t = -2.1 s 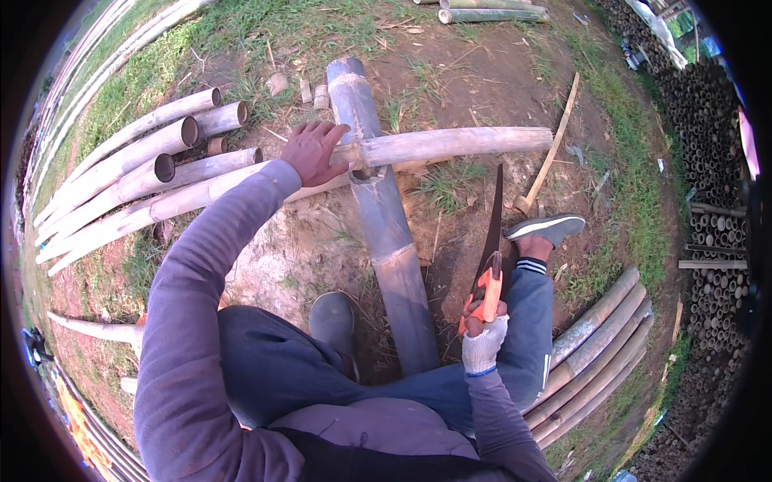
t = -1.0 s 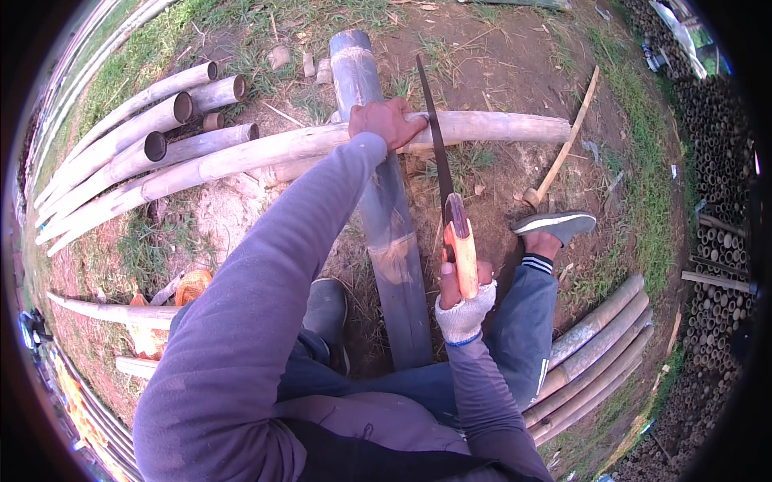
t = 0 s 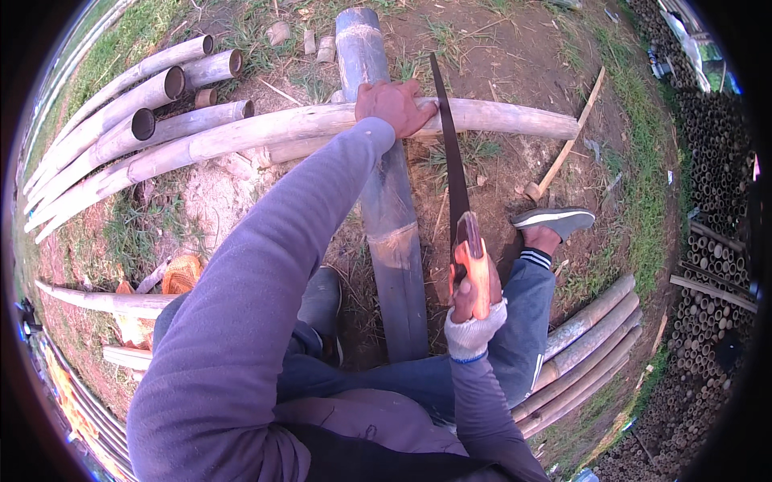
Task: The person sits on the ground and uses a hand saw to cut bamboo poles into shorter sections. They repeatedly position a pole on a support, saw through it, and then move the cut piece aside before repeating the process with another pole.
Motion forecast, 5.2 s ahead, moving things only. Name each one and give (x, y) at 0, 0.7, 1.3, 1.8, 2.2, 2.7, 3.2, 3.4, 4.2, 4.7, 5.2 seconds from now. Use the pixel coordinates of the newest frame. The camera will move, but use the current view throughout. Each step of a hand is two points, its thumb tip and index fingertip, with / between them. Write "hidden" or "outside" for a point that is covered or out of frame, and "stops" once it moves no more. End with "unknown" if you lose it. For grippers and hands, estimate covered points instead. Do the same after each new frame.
hand saw with orange handle: (461, 205) (459, 148) (454, 141) (461, 144) (456, 155) (462, 211) (464, 186) (465, 226) (462, 124) (461, 137) (462, 136)
long pale bamboo pole: (271, 128) (226, 139) (200, 145) (219, 137) (223, 140) (224, 140) (222, 140) (220, 140) (233, 135) stops
left hand: (437, 106)/(410, 98) (309, 139)/(311, 108) (315, 137)/(316, 110) (313, 138)/(314, 109) (311, 139)/(313, 110) (310, 139)/(311, 111) (310, 138)/(312, 110) (306, 140)/(307, 111) (311, 138)/(316, 107) stops
right hand: (466, 268)/(477, 242) (466, 206)/(482, 184) (473, 206)/(471, 201) (471, 210)/(474, 201) (470, 220)/(481, 203) (473, 286)/(480, 266) (478, 258)/(492, 233) (479, 302)/(487, 274) (478, 183)/(487, 167) (478, 197)/(485, 181) (477, 196)/(484, 180)

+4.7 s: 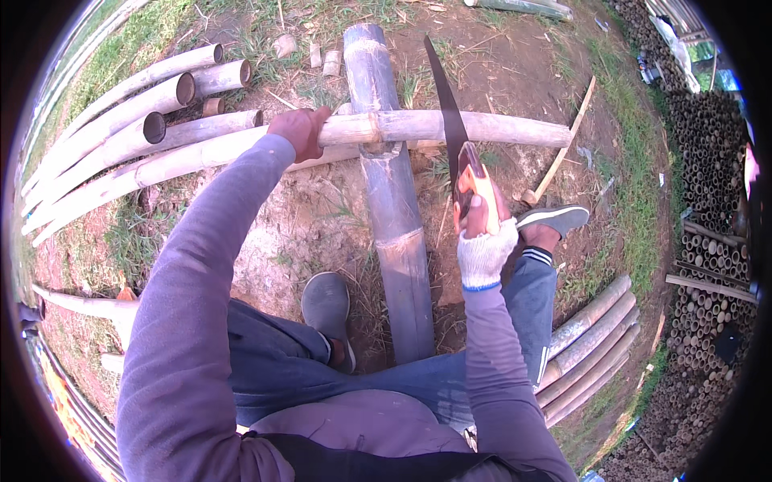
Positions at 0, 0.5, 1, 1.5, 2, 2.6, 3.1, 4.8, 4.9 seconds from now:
hand saw with orange handle: (460, 145) (460, 143) (456, 146) (454, 158) (455, 163) (454, 132) (454, 127) (455, 241) (456, 231)
long pale bamboo pole: (241, 146) (243, 145) (240, 145) (237, 145) (236, 146) (240, 143) (241, 144) (227, 153) (233, 148)
right hand: (478, 199)/(482, 184) (477, 198)/(481, 184) (477, 205)/(484, 189) (473, 217)/(480, 203) (473, 217)/(477, 203) (470, 183)/(477, 172) (466, 170)/(474, 158) (470, 283)/(472, 260) (467, 276)/(473, 252)

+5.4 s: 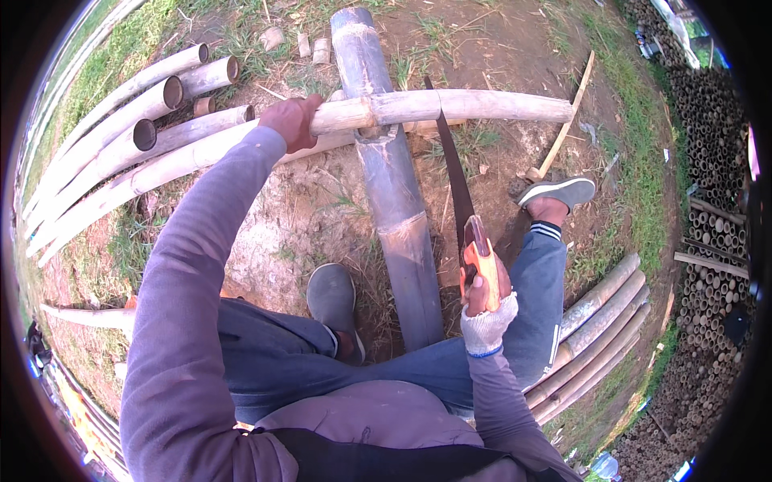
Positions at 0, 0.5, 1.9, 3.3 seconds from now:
hand saw with orange handle: (464, 213) (462, 209) (487, 184) (462, 184)
long pale bamboo pole: (232, 141) (231, 142) (211, 146) (289, 107)
short pale bamboo section: hidden hidden (503, 123) (580, 407)
left hand: (309, 138)/(313, 107) (308, 136)/(310, 109) (308, 136)/(309, 105) (272, 120)/(293, 81)
right hand: (475, 253)/(479, 232) (473, 256)/(478, 233) (464, 230)/(493, 214) (540, 411)/(554, 420)

